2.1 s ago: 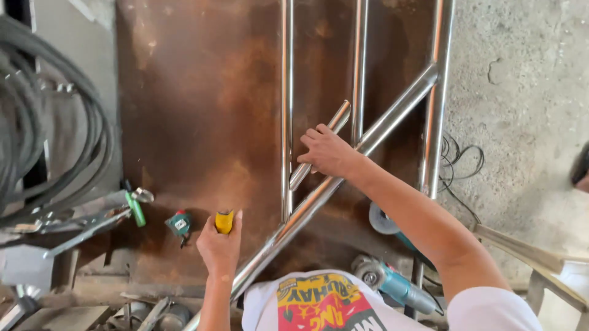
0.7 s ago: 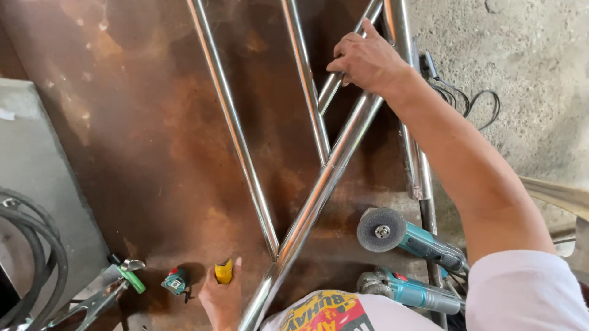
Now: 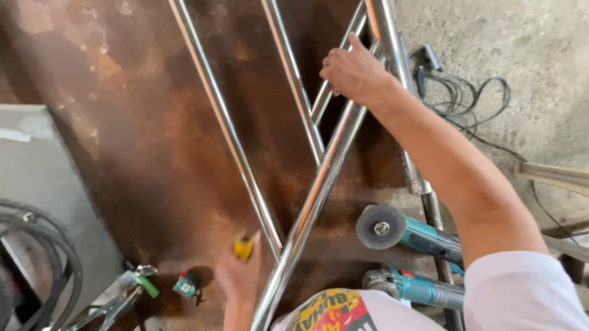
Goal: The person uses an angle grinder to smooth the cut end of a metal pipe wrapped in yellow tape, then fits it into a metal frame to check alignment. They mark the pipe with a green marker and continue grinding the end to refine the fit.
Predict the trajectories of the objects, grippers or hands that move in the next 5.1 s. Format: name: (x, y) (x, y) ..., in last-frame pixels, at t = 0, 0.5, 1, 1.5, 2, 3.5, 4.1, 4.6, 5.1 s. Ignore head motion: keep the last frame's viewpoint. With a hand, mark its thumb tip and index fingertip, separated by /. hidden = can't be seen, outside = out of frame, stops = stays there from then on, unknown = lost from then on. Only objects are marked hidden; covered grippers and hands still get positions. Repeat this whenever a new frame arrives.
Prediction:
short notched steel pipe: (338, 64) (340, 61) (351, 58) (350, 62) (352, 68) (351, 58) (348, 55) (350, 52) (353, 50)
yellow tape-wrapped pipe sleeve: (243, 249) (270, 162) (287, 151) (304, 140) stops
left hand: (258, 236)/(243, 236) (315, 129)/(293, 107) (333, 115)/(324, 96) (371, 9)/(362, 4) (376, 12)/(368, 10) (372, 29)/(369, 0) (317, 106)/(311, 103) (315, 109)/(315, 105) (325, 114)/(322, 109)
right hand: (339, 92)/(332, 79) (339, 79)/(338, 78) (344, 106)/(337, 78) (343, 108)/(346, 79) (339, 118)/(343, 83) (334, 112)/(337, 72) stops

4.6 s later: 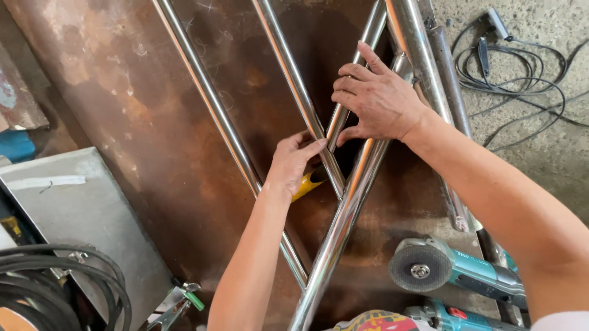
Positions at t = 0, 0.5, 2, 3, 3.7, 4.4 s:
short notched steel pipe: (356, 74) (359, 73) (363, 77) (365, 89) (382, 37) (366, 69)
left hand: (321, 144)/(323, 136) (330, 153)/(329, 144) (333, 155)/(332, 148) (318, 141)/(324, 139) (316, 144)/(329, 140) (317, 140)/(329, 138)
right hand: (341, 143)/(339, 94) (344, 143)/(340, 95) (352, 146)/(345, 108) (362, 143)/(346, 117) (379, 30)/(383, 3) (367, 36)/(376, 41)

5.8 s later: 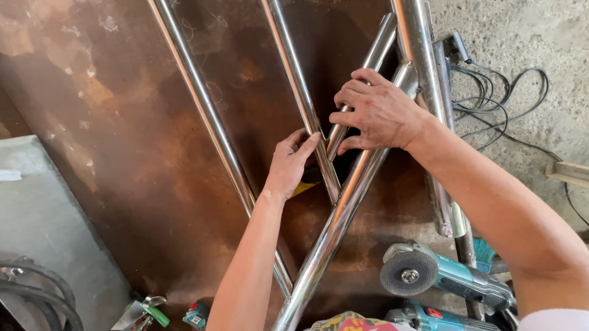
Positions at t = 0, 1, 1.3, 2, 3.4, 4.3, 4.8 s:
short notched steel pipe: (360, 87) (361, 85) (362, 89) (368, 105) (365, 110) (361, 100) (295, 252)
yellow tape-wrapped pipe sleeve: (303, 188) (303, 188) (303, 188) (303, 188) (303, 188) (300, 183) outside
left hand: (318, 137)/(319, 130) (331, 156)/(322, 132) (322, 140)/(317, 131) (321, 141)/(317, 133) (328, 132)/(312, 142) (289, 198)/(283, 181) outside
right hand: (337, 154)/(338, 115) (346, 142)/(337, 115) (343, 152)/(340, 121) (348, 166)/(350, 141) (342, 173)/(340, 141) (345, 149)/(340, 130) (289, 245)/(270, 236)

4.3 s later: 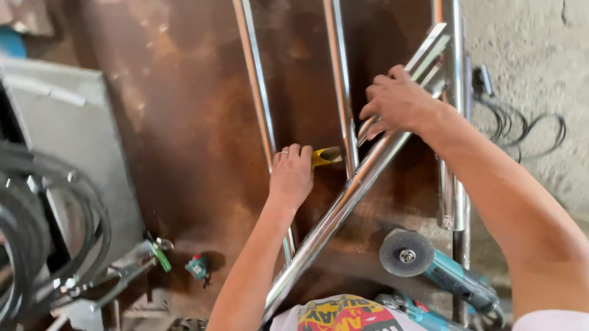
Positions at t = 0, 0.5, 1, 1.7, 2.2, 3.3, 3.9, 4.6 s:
short notched steel pipe: (403, 85) (316, 197) (111, 249) stops
yellow tape-wrapped pipe sleeve: (322, 157) (240, 305) (177, 314) (224, 307) (246, 318) outside outside outside
longer shiny steel pipe: hidden hidden hidden (112, 232) outside outside outside outside
left hand: (308, 171)/(307, 152) (262, 301)/(243, 294) (236, 305)/(192, 287) (128, 253)/(126, 255) outside outside outside outside
right hand: (371, 137)/(371, 119) (299, 209)/(284, 195) (216, 286)/(222, 270) (241, 279)/(246, 265) (263, 288)/(263, 270) outside outside outside

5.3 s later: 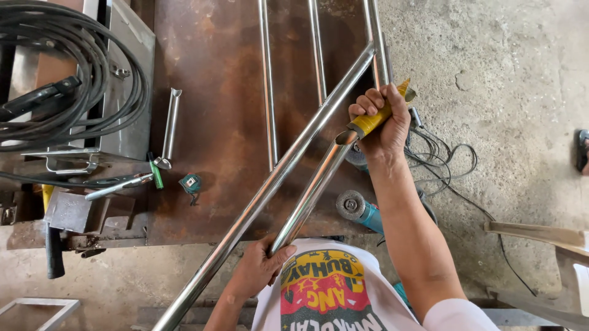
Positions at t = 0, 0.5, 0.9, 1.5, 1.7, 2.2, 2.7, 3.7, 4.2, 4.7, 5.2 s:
yellow tape-wrapped pipe sleeve: (378, 113) (372, 112) (375, 113) (373, 114) (375, 115) (373, 114) (377, 105) (372, 100) (375, 97) (384, 92) (378, 87)
longer shiny steel pipe: (308, 202) (304, 217) (307, 195) (310, 203) (307, 192) (303, 192) (311, 189) (312, 191) (315, 196) (320, 188) (320, 180)
left hand: (293, 248)/(289, 252) (287, 249)/(279, 271) (293, 236)/(269, 244) (292, 247)/(281, 261) (290, 231)/(265, 237) (285, 228)/(259, 237) (294, 234)/(272, 234) (302, 245)/(284, 250) (303, 253)/(292, 259) (299, 249)/(282, 251) (303, 241)/(295, 242)
right hand: (394, 89)/(390, 95) (378, 99)/(381, 104) (379, 95)/(379, 97) (374, 97)/(380, 109) (376, 96)/(377, 99) (367, 96)/(370, 101) (363, 100)/(366, 104) (358, 107)/(361, 107) (363, 103)/(364, 103) (367, 107)/(372, 117) (347, 105)/(359, 114)

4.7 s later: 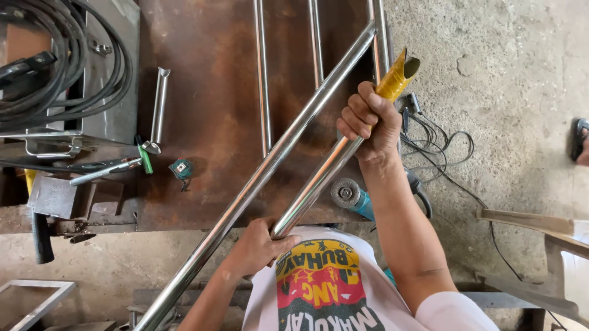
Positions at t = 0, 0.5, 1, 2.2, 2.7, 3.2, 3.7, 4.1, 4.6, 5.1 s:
yellow tape-wrapped pipe sleeve: (393, 81) (386, 75) (396, 52) (199, 69) (192, 83) (184, 101) (183, 104) (205, 128) (203, 145) (192, 157)
longer shiny steel pipe: (320, 182) (320, 173) (324, 156) (273, 137) (276, 144) (276, 151) (277, 157) (286, 181) (289, 194) (283, 204)
left hand: (297, 243)/(280, 246) (301, 235)/(293, 236) (299, 206)/(289, 204) (233, 65)/(233, 69) (230, 90)/(240, 102) (221, 91)/(223, 107) (226, 98)/(226, 123) (259, 153)/(244, 157) (259, 185)/(247, 178) (245, 188)/(235, 184)
right hand: (373, 98)/(379, 108) (352, 95)/(364, 104) (351, 74)/(365, 88) (308, 196)/(317, 189) (307, 189)/(313, 185) (310, 175)/(325, 178) (308, 189)/(317, 183) (312, 217)/(324, 219) (320, 247)/(327, 227) (320, 256)/(331, 243)

